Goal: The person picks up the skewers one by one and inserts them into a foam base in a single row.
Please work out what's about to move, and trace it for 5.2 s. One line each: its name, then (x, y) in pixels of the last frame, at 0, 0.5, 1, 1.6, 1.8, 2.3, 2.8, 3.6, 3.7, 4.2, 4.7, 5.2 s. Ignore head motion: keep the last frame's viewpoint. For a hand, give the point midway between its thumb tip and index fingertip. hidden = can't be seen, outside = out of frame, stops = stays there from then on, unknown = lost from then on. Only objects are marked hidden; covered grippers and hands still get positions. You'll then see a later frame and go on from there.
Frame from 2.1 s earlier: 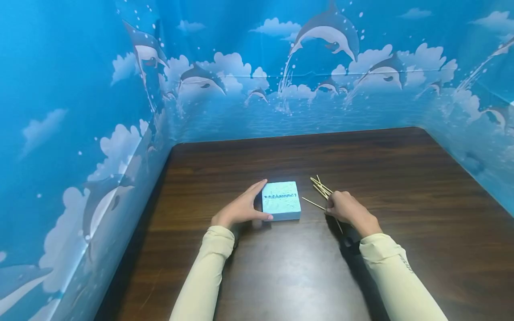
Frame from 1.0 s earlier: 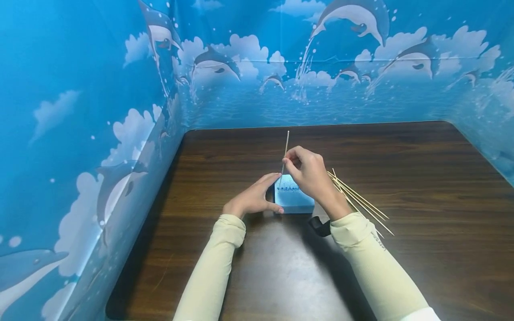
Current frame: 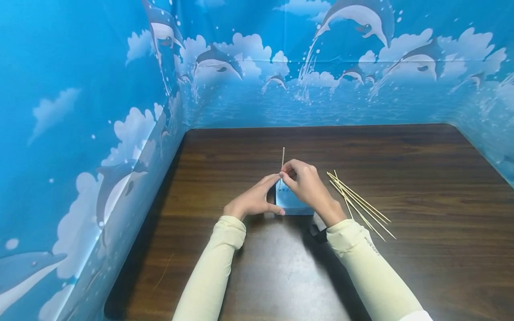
thin wooden skewer: hidden hidden hidden hidden hidden hidden (352, 200) (299, 157) (295, 159) (288, 164) (286, 169) (286, 168)
right hand: (277, 172) (321, 172) (328, 186) (344, 198) (342, 203) (344, 205) (345, 194) (296, 156) (291, 158) (284, 163) (280, 171) (329, 176)

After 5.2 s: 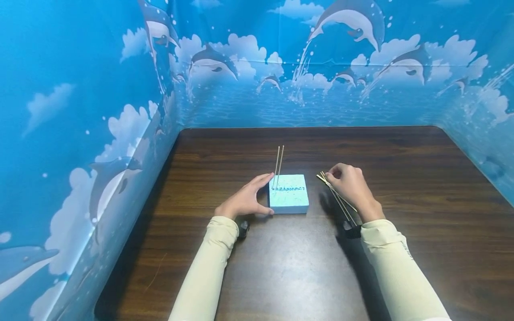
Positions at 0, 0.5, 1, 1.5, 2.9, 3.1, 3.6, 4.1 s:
thin wooden skewer: hidden hidden (343, 197) (344, 186) (286, 161) stops
right hand: (322, 175) (334, 196) (340, 198) (337, 184) (286, 152) (285, 152) (284, 155) (325, 162)

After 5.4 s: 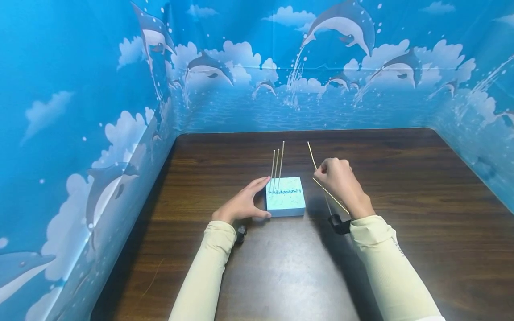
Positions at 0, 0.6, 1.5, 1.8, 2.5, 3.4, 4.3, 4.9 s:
thin wooden skewer: (319, 177) (292, 158) (283, 169) stops
thin wooden skewer: hidden hidden hidden hidden (337, 197) (321, 173) (290, 164) (288, 170)
right hand: (317, 177) (289, 159) (281, 174) (286, 172) (324, 194) (317, 167) (289, 162) (285, 172)

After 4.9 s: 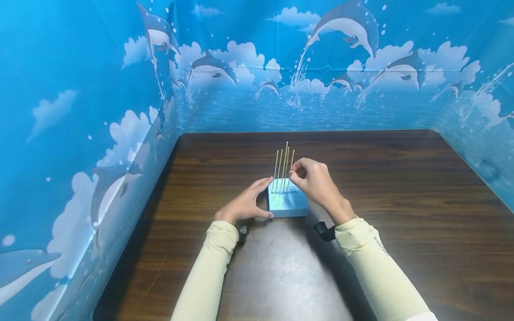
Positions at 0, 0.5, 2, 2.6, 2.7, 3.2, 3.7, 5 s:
thin wooden skewer: hidden hidden (325, 174) (300, 162) (300, 163) (295, 167) stops
thin wooden skewer: hidden hidden (340, 201) (340, 201) (340, 201) (340, 201) (340, 201) (321, 172)
right hand: (288, 172) (322, 177) (322, 167) (301, 157) (300, 157) (294, 164) (309, 163) (319, 169)

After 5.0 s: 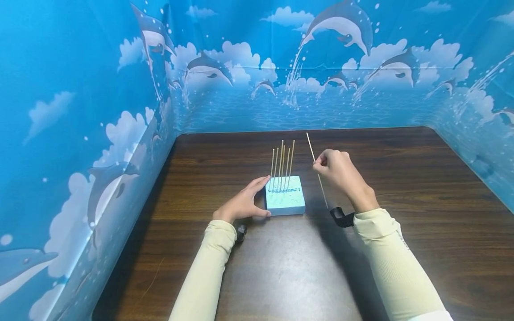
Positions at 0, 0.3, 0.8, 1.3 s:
thin wooden skewer: (317, 170) (306, 153) (298, 160) (296, 163)
right hand: (315, 167) (304, 156) (296, 161) (294, 166)

